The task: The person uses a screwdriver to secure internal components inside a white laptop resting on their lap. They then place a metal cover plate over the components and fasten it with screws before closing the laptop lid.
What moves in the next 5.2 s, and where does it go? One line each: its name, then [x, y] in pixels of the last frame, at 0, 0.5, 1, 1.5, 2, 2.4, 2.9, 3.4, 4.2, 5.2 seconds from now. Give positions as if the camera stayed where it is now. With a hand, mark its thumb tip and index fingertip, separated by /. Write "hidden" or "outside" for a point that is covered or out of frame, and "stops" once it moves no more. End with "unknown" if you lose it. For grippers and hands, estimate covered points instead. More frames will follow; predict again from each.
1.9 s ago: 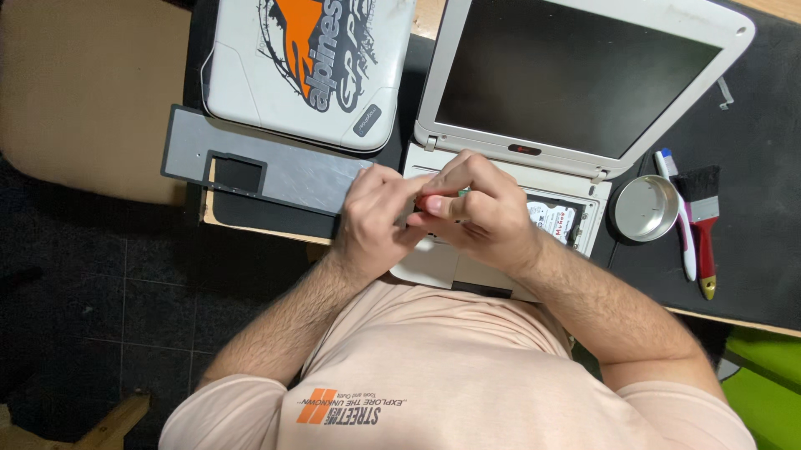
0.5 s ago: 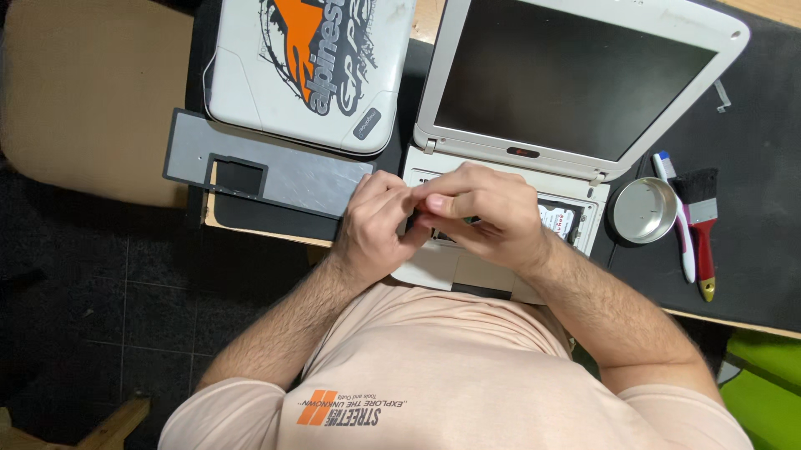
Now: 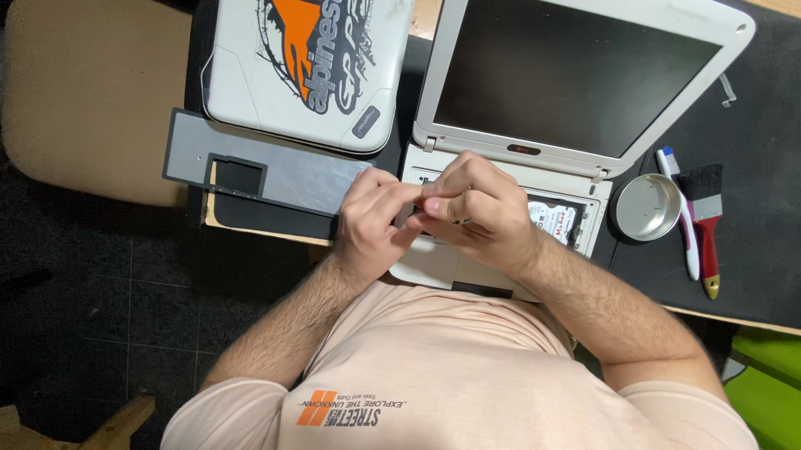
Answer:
red and orange screwdriver: [422, 205] [424, 204] [422, 200] [430, 200] [426, 199] [445, 184] [459, 171] [456, 176] [443, 167] [433, 171]
left hand: [438, 209]/[426, 198] [437, 205]/[434, 196] [427, 199]/[427, 196] [398, 202]/[423, 168] [383, 186]/[405, 185] [383, 188]/[404, 185] [418, 187]/[420, 185] [417, 184]/[417, 188] [424, 184]/[410, 176] [423, 186]/[412, 175]
right hand: [413, 213]/[426, 208] [412, 218]/[424, 207] [419, 208]/[422, 205] [420, 209]/[439, 195] [422, 196]/[417, 188] [437, 185]/[448, 165] [457, 176]/[478, 147] [454, 179]/[476, 151] [431, 172]/[454, 156] [430, 169]/[437, 162]

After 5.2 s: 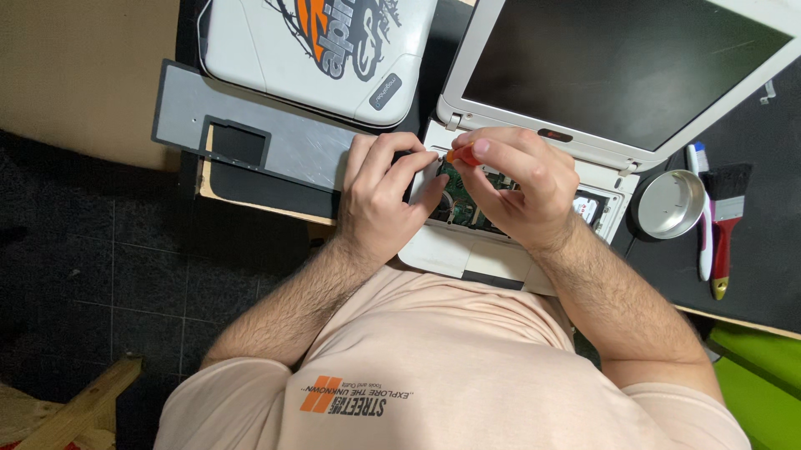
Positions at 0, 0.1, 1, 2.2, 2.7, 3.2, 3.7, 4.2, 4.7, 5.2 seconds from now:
left hand: [444, 168]/[434, 156] [444, 168]/[434, 156] [445, 167]/[435, 157] [447, 169]/[435, 156] [448, 152]/[447, 151] [448, 157]/[443, 160] [439, 164]/[440, 169] [455, 158]/[451, 157] [465, 155]/[465, 141] [469, 162]/[464, 156]
right hand: [457, 151]/[470, 146] [453, 153]/[466, 145] [463, 149]/[476, 142] [450, 158]/[459, 148] [453, 154]/[463, 135] [450, 163]/[448, 147] [448, 166]/[443, 164] [448, 161]/[459, 157] [457, 155]/[473, 152] [446, 164]/[474, 157]

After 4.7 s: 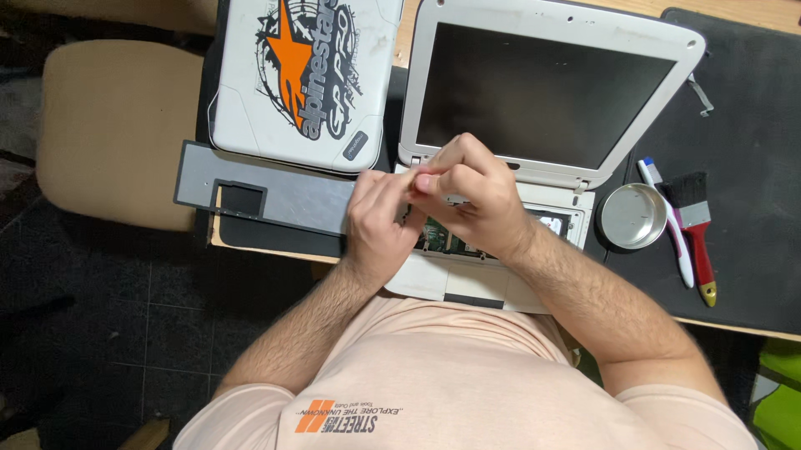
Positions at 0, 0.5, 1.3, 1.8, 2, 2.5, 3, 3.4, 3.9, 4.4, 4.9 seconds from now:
red and orange screwdriver: [417, 188] [421, 194] [407, 197] [408, 196] [408, 193] [561, 208] [522, 280] [519, 281] [578, 289] [599, 287] [580, 287]
gray metal cover plate: [278, 191] [278, 191] [278, 191] [278, 191] [278, 191] [278, 191] [273, 194] [272, 225] [439, 233] [491, 228] [486, 227]
left hand: [427, 190]/[423, 178] [425, 195]/[425, 191] [411, 193]/[411, 199] [418, 195]/[414, 205] [419, 194]/[413, 206] [370, 223]/[370, 214] [290, 259]/[292, 224] [263, 258]/[268, 248] [433, 288]/[432, 271] [492, 266]/[486, 259] [481, 259]/[480, 256]
right hand: [411, 189]/[422, 186] [404, 198]/[424, 190] [401, 202]/[395, 193] [404, 204]/[403, 197] [403, 201]/[406, 194] [560, 215]/[543, 182] [494, 286]/[485, 261] [490, 287]/[482, 263] [543, 289]/[546, 280] [572, 270]/[579, 258] [571, 273]/[566, 261]

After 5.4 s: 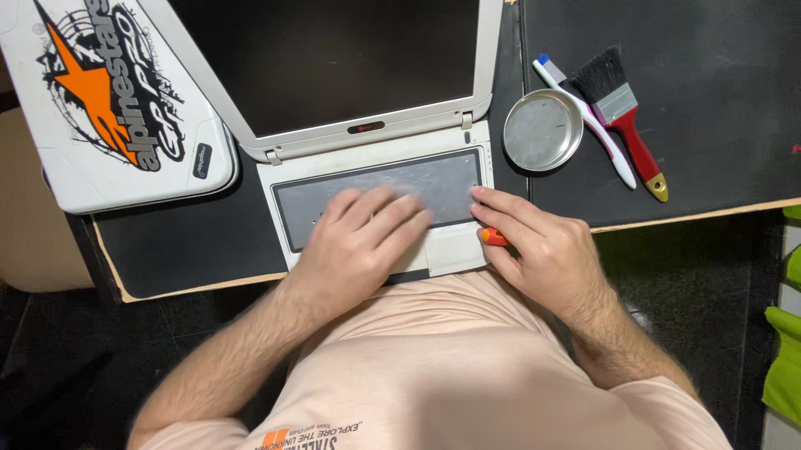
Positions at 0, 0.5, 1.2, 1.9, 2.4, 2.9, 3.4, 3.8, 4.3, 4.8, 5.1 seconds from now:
red and orange screwdriver: [493, 236] [613, 189] [600, 160] [556, 184] [545, 180] [546, 178] [544, 180] [544, 183] [534, 188] [512, 181] [519, 180]
left hand: [412, 223]/[426, 218] [435, 210]/[464, 193] [457, 202]/[463, 194] [460, 198]/[457, 199] [462, 199]/[454, 201] [461, 197]/[452, 201] [461, 197]/[452, 201] [461, 197]/[453, 201] [461, 199]/[453, 201] [460, 202]/[454, 200] [460, 207]/[453, 207]
right hand: [486, 226]/[472, 214] [640, 198]/[614, 165] [569, 139]/[592, 150] [529, 178]/[583, 157] [519, 176]/[567, 157] [521, 174]/[569, 157] [519, 176]/[564, 160] [519, 177]/[565, 162] [504, 184]/[552, 159] [491, 184]/[521, 148] [496, 184]/[538, 141]

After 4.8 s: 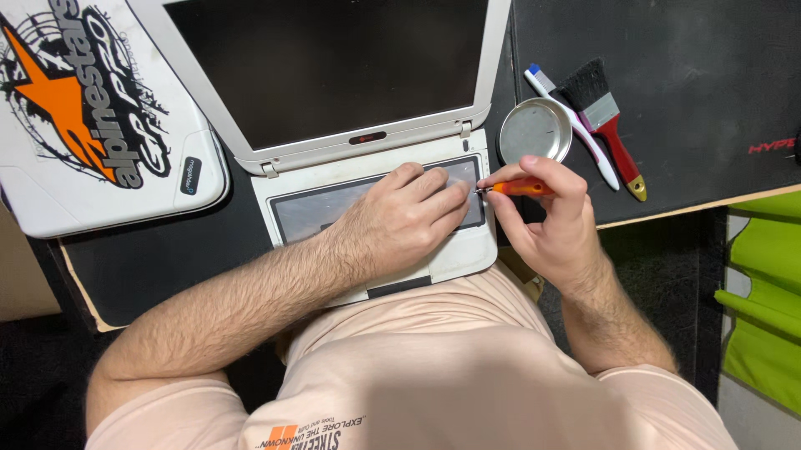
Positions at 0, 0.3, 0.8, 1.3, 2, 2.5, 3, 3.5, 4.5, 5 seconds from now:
red and orange screwdriver: [516, 188] [522, 186] [526, 183] [524, 184] [501, 201] [515, 192] [485, 200] stops
left hand: [465, 209]/[458, 207] [465, 214]/[456, 214] [464, 216]/[453, 216] [466, 214]/[456, 214] [465, 211]/[458, 213] [469, 213]/[471, 179] [469, 204]/[448, 201] stops
right hand: [493, 190]/[525, 156] [498, 190]/[541, 149] [499, 188]/[551, 146] [497, 187]/[548, 149] [485, 198]/[501, 198] [500, 188]/[528, 183] [492, 192]/[502, 192] [516, 184]/[512, 199] [507, 183]/[528, 202] [523, 182]/[519, 198]

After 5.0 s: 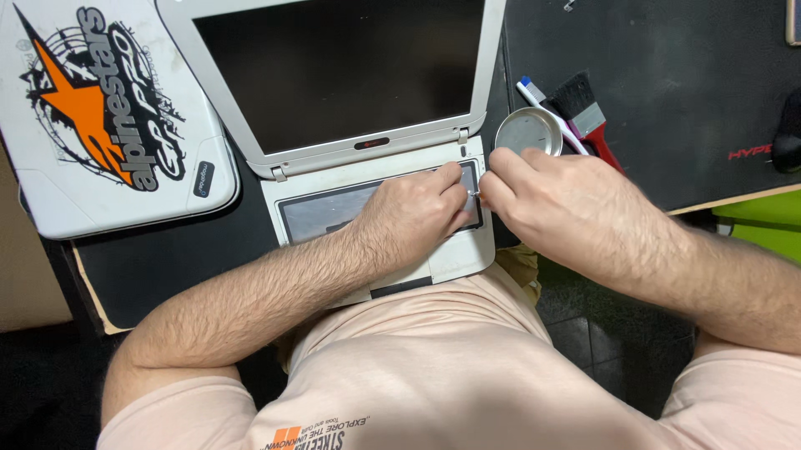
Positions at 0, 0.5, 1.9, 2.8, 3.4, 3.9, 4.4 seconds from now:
red and orange screwdriver: [483, 196] hidden [565, 188] [587, 193] [610, 199] stops
white laptop with dark gray lid: [364, 120] [364, 120] [364, 120] [364, 120] [397, 198] [390, 219] [385, 206]
left hand: [470, 211]/[448, 205] [468, 209]/[446, 206] [448, 211]/[470, 192] [204, 94]/[129, 33] [168, 234]/[245, 227] [311, 303]/[273, 238] [382, 307]/[300, 226]
right hand: [521, 184]/[518, 199] [526, 194]/[509, 199] [553, 189]/[568, 186] [534, 146]/[559, 66] [599, 194]/[528, 157] [498, 287]/[486, 259] [518, 223]/[511, 199]

